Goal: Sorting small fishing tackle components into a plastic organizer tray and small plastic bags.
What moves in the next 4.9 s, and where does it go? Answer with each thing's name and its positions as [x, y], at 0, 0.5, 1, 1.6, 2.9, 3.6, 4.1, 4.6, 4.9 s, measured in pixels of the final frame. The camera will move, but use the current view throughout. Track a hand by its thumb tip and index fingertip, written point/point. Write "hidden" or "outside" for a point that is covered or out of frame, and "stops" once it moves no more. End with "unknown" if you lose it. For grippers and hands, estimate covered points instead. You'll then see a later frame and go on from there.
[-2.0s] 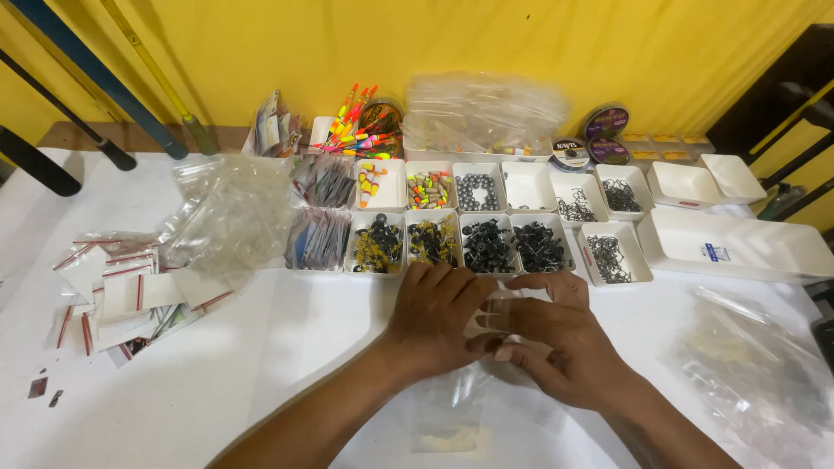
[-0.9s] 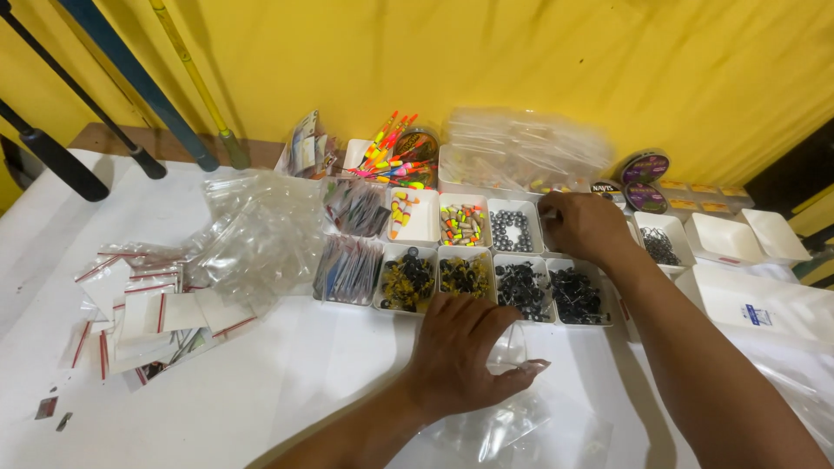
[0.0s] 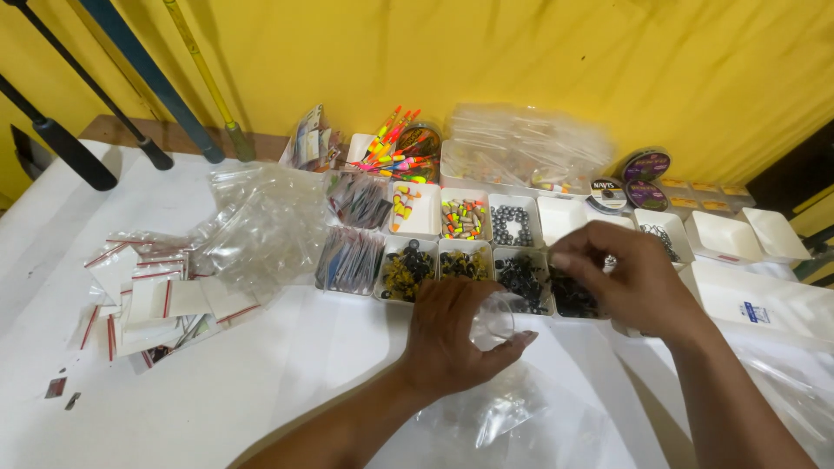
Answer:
orange, white and yellow fishing float: hidden hidden hidden [402, 206] [508, 247] [481, 329] stops
left hand: [531, 332]/[502, 292] [523, 331]/[495, 296] [527, 333]/[496, 297] [518, 329]/[492, 292] [520, 323]/[488, 283] [535, 333]/[501, 288] stops
right hand: [556, 258]/[556, 261] [525, 314]/[510, 309] [447, 223]/[436, 216] [419, 215]/[410, 203] [535, 254]/[513, 238] [573, 284]/[567, 279] [614, 244]/[616, 242] [594, 246]/[604, 247] [606, 246]/[605, 250]

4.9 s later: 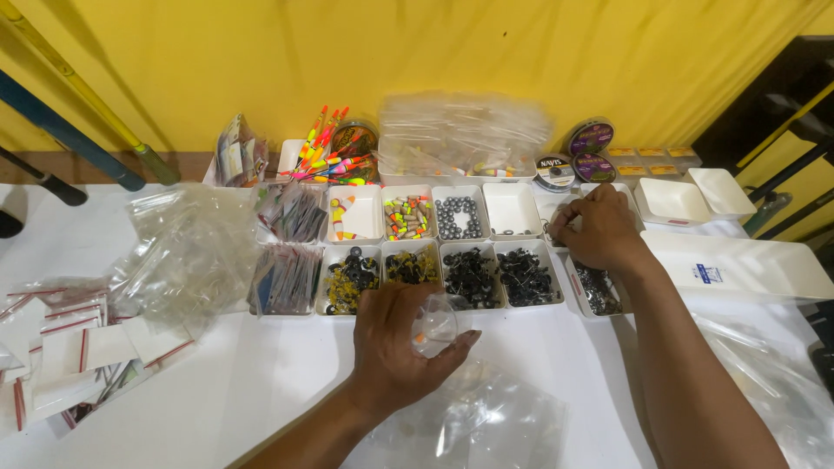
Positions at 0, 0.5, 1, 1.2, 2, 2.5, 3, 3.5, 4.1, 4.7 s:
small clear zip bag: [435, 327] [433, 329] [426, 332] [420, 333] [412, 331] [411, 329] [414, 321] [421, 317] [511, 252] [726, 229]
orange, white and yellow fishing float: [422, 339] [420, 340] [412, 340] [404, 343] hidden hidden hidden [422, 323] [521, 253] [727, 235]
small metal fishing hook: hidden [564, 220] [543, 220] [483, 273] [433, 310] hidden hidden hidden hidden hidden
left hand: [472, 334]/[441, 294] [475, 334]/[439, 295] [473, 332]/[439, 294] [472, 330]/[435, 291] [467, 326]/[424, 289] [471, 332]/[420, 279] [483, 354]/[402, 266] [399, 280]/[403, 278] [425, 301]/[407, 276] [441, 310]/[428, 289]
right hand: [558, 227]/[558, 230] [566, 217]/[566, 224] [543, 212]/[549, 224] [487, 271]/[490, 277] [440, 313]/[436, 306] [445, 315]/[429, 312] [450, 298]/[447, 297] [448, 288]/[450, 278] [543, 232]/[551, 221] [739, 209]/[760, 198]

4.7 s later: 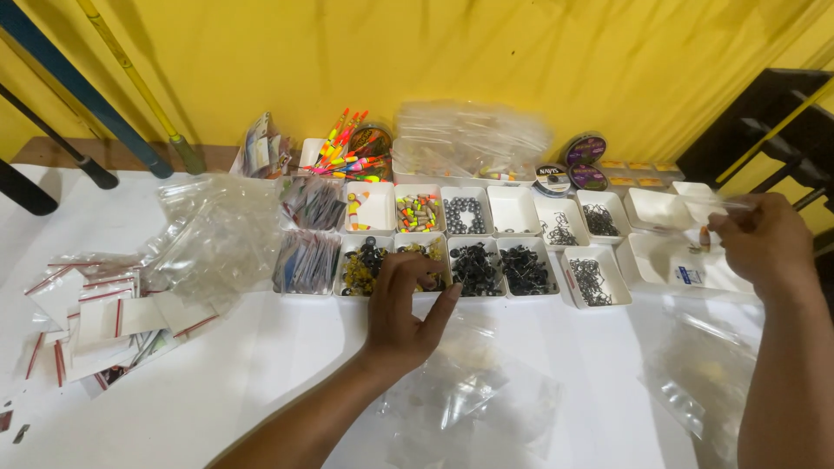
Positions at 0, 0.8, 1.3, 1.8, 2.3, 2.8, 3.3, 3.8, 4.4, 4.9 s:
small clear zip bag: [704, 232] [644, 242] [625, 240] stops
small clear zip bag: hidden hidden hidden hidden [504, 385] [522, 377] [574, 344] [487, 308] [476, 313] [475, 328]
orange, white and yellow fishing float: [705, 238] hidden hidden [626, 249] stops
long white plastic tray with blue label: [704, 266] [696, 265] [681, 262] stops
left hand: [452, 289]/[440, 270] [451, 288]/[442, 271] [452, 287]/[442, 271] [449, 282]/[438, 268] [442, 274]/[434, 264] [447, 280]/[438, 266] [454, 285]/[445, 269] [473, 290]/[490, 275] [480, 304]/[466, 295] [490, 330]/[477, 307]
right hand: [716, 216]/[734, 207] [637, 234]/[659, 220] [627, 232]/[652, 216] [640, 226]/[674, 205] [511, 373]/[504, 331] [523, 414]/[512, 336] [576, 348]/[573, 329] [493, 324]/[499, 311] [491, 314]/[506, 267] [500, 324]/[497, 320]

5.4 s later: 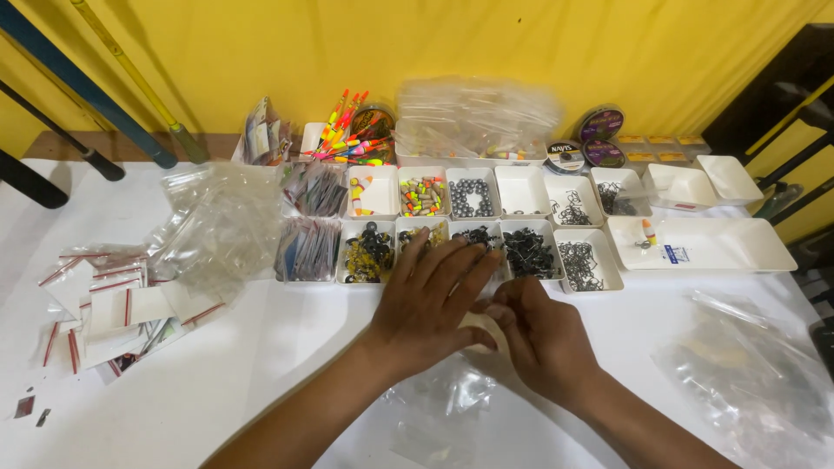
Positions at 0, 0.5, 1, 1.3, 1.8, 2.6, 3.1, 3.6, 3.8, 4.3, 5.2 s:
small clear zip bag: [482, 326] [478, 331] [469, 328] [466, 327] [466, 329] [467, 317] [464, 309] [463, 305] stops
small white tray with a few sinkers: [523, 191] [523, 191] [523, 191] [523, 191] [523, 191] [523, 191] [523, 191] [523, 191] [523, 191] [501, 185] [516, 190]
left hand: [508, 337]/[495, 255] [489, 318]/[478, 274] [489, 351]/[497, 277] [483, 338]/[490, 265] [482, 339]/[490, 265] [482, 321]/[474, 284] [485, 312]/[471, 282] stops
right hand: [500, 308]/[505, 304] [467, 357]/[459, 304] [475, 353]/[446, 337] [473, 357]/[462, 319] [476, 378]/[450, 316] [483, 381]/[462, 322] [522, 197]/[518, 195] [507, 204]/[513, 209] [513, 204]/[515, 210] [514, 214]/[513, 210] [557, 202]/[559, 204]

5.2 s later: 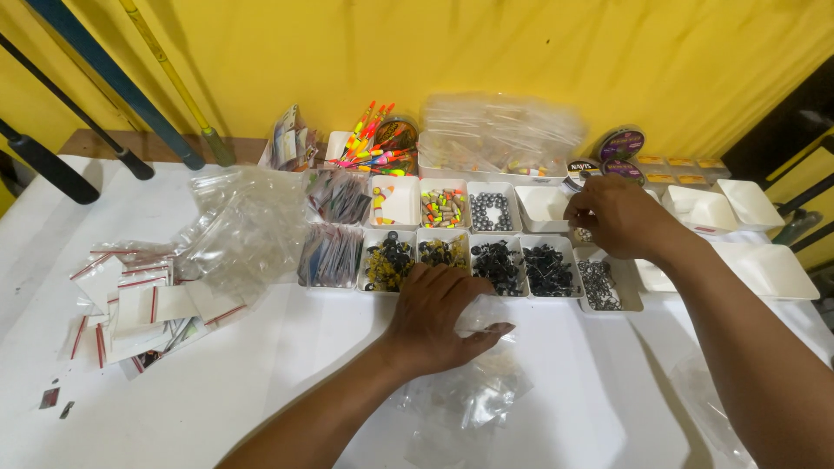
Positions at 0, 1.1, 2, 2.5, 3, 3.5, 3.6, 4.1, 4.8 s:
small clear zip bag: [482, 318] [480, 314] [467, 299] [464, 294] [463, 295] [458, 299] [454, 298] [447, 291] [458, 292]
orange, white and yellow fishing float: hidden hidden hidden hidden hidden hidden hidden [384, 199] [483, 220]
left hand: [506, 323]/[493, 292] [502, 317]/[489, 288] [494, 308]/[473, 264] [488, 301]/[465, 258] [486, 302]/[464, 259] [483, 305]/[461, 265] [482, 301]/[457, 263] [476, 284]/[446, 259] [480, 299]/[457, 263]
right hand: [577, 220]/[578, 222] [530, 217]/[528, 210] [510, 268]/[506, 264] [497, 274]/[492, 272] [493, 270]/[484, 267] [449, 214]/[440, 202] [428, 212]/[424, 200] [392, 202]/[390, 197] [496, 233]/[501, 218]

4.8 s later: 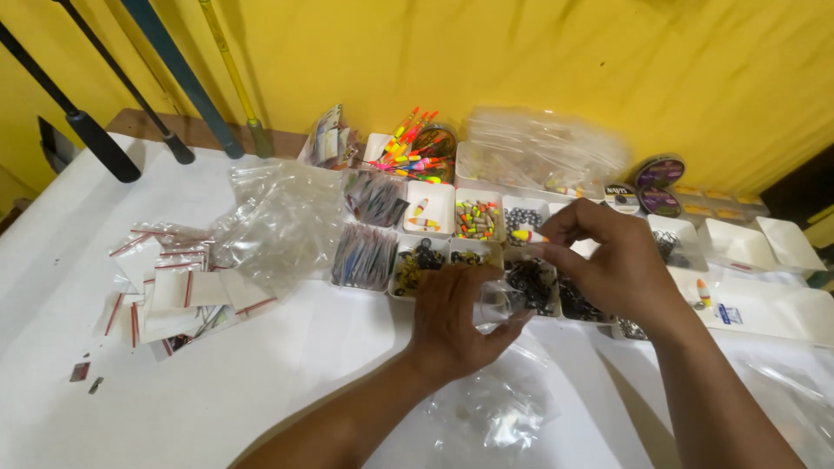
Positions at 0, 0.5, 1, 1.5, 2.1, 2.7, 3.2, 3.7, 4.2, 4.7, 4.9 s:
orange, white and yellow fishing float: [528, 236] [516, 308] hidden hidden hidden hidden hidden hidden hidden hidden hidden
left hand: [519, 316]/[500, 277] [520, 323]/[517, 279] [516, 321]/[518, 277] [534, 323]/[512, 280] [533, 324]/[509, 281] [530, 321]/[516, 280] [530, 322]/[515, 280] [535, 323]/[510, 281] stops
right hand: [540, 250]/[546, 236] [539, 309]/[525, 304] [534, 315]/[519, 311] [682, 270]/[675, 257] [640, 288]/[625, 282] [642, 240]/[644, 240] [652, 242]/[647, 245] [643, 245]/[640, 246] [639, 244]/[644, 246] [651, 238]/[654, 242] [648, 236]/[656, 242]

